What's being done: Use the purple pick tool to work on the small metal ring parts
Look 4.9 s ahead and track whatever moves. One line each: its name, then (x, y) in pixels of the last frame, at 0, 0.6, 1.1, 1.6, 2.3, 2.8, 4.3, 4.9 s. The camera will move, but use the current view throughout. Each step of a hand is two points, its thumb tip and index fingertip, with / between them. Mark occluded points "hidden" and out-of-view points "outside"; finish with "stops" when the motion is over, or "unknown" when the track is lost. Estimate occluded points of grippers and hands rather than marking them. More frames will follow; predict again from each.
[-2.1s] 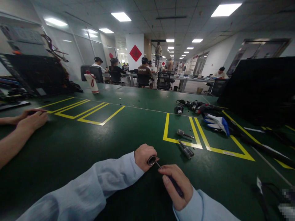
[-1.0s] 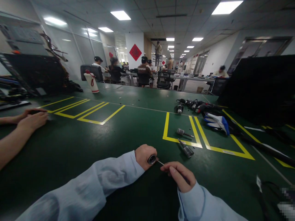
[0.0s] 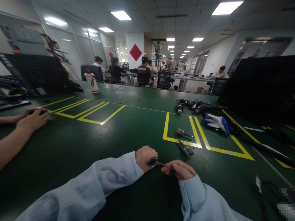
right hand: (172, 163)/(166, 168) (170, 164)/(164, 168) (169, 168)/(162, 172) (172, 168)/(164, 170) (167, 167)/(160, 167) stops

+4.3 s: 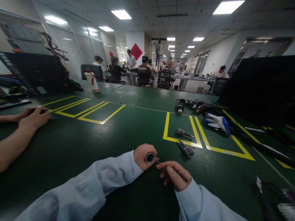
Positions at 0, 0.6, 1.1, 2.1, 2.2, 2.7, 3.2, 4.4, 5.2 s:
purple-handled pick tool: (171, 170) (171, 169) (170, 169) (173, 172) (173, 172) (171, 172) (171, 172) (165, 155) (224, 139)
dark metal socket with ring rim: (150, 158) (150, 158) (150, 158) (150, 157) (150, 157) (148, 155) (148, 156) (170, 178) (173, 156)
metal socket with shaft: (188, 150) (188, 150) (188, 150) (188, 150) (188, 150) (188, 150) (188, 150) (188, 150) (217, 143)
left hand: (159, 159)/(155, 160) (159, 160)/(155, 160) (159, 160)/(155, 160) (159, 158)/(154, 158) (159, 158)/(154, 158) (159, 156)/(154, 158) (159, 156)/(154, 158) (170, 170)/(172, 163) (201, 169)/(201, 150)
right hand: (168, 166)/(159, 167) (169, 166)/(161, 167) (170, 165)/(163, 166) (168, 168)/(162, 166) (167, 170)/(161, 166) (166, 172)/(161, 167) (166, 172)/(161, 168) (164, 176)/(159, 167) (210, 138)/(216, 138)

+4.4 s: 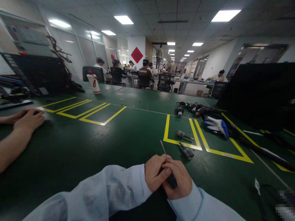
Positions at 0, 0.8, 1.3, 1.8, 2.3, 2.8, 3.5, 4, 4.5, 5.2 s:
purple-handled pick tool: (166, 156) (223, 141) (222, 143) (219, 142) (194, 149) (194, 149) (190, 152) (182, 158) (196, 151) (182, 186)
dark metal socket with ring rim: (171, 179) (173, 157) (174, 149) (160, 189) (144, 172) (145, 172) (147, 173) (157, 171) (152, 173) (145, 156)
metal socket with shaft: (188, 153) (216, 146) (208, 146) (204, 147) (207, 148) stops
left hand: (171, 170)/(173, 164) (201, 170)/(201, 152) (189, 168)/(192, 162) (171, 218)/(175, 202) (163, 199)/(169, 196) (156, 189)/(157, 191) (150, 183)/(155, 170) (160, 196)/(163, 195) (150, 178)/(158, 169) (147, 162)/(148, 152)
right hand: (165, 177)/(161, 168) (210, 141)/(215, 140) (208, 145)/(213, 142) (209, 145)/(214, 134) (189, 149)/(191, 142) (189, 149)/(190, 143) (188, 154)/(185, 148) (180, 161)/(177, 155) (189, 148)/(188, 146) (170, 184)/(174, 196)

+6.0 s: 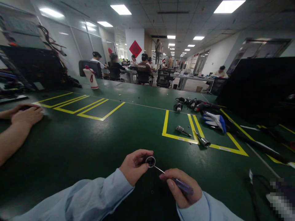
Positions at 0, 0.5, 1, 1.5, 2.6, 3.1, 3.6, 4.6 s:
purple-handled pick tool: (176, 182) (172, 195) (140, 217) (119, 214) (183, 187) (180, 180) (180, 194) (184, 209)
dark metal socket with ring rim: (149, 161) (149, 165) (142, 154) (127, 136) (145, 156) (148, 159) (151, 162) (149, 167)
left hand: (150, 166)/(152, 155) (150, 167)/(151, 160) (145, 153)/(143, 149) (132, 135)/(127, 132) (146, 157)/(147, 150) (150, 162)/(151, 153) (152, 166)/(153, 156) (151, 167)/(153, 163)
right hand: (169, 182)/(163, 179) (165, 193)/(158, 188) outside outside/(117, 216) (173, 181)/(170, 194) (171, 170)/(172, 183) (173, 195)/(165, 184) (176, 200)/(169, 203)

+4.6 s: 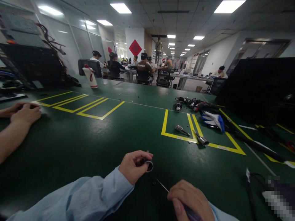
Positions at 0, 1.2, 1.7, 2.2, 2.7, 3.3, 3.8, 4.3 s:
purple-handled pick tool: (182, 205) (178, 189) (174, 193) (172, 197) (180, 187) (172, 138) (172, 147) (172, 145)
dark metal socket with ring rim: (148, 165) (151, 164) (150, 167) (150, 168) (146, 154) (152, 133) (153, 139) (152, 140)
left hand: (150, 165)/(152, 161) (151, 167)/(153, 157) (151, 167)/(154, 162) (150, 166)/(154, 163) (151, 161)/(151, 150) (159, 137)/(155, 130) (159, 141)/(156, 141) (159, 140)/(156, 141)
right hand: (173, 196)/(167, 200) (174, 189)/(165, 182) (168, 192)/(160, 184) (167, 196)/(159, 186) (174, 188)/(167, 178) (177, 130)/(174, 138) (166, 142)/(164, 145) (167, 141)/(165, 143)

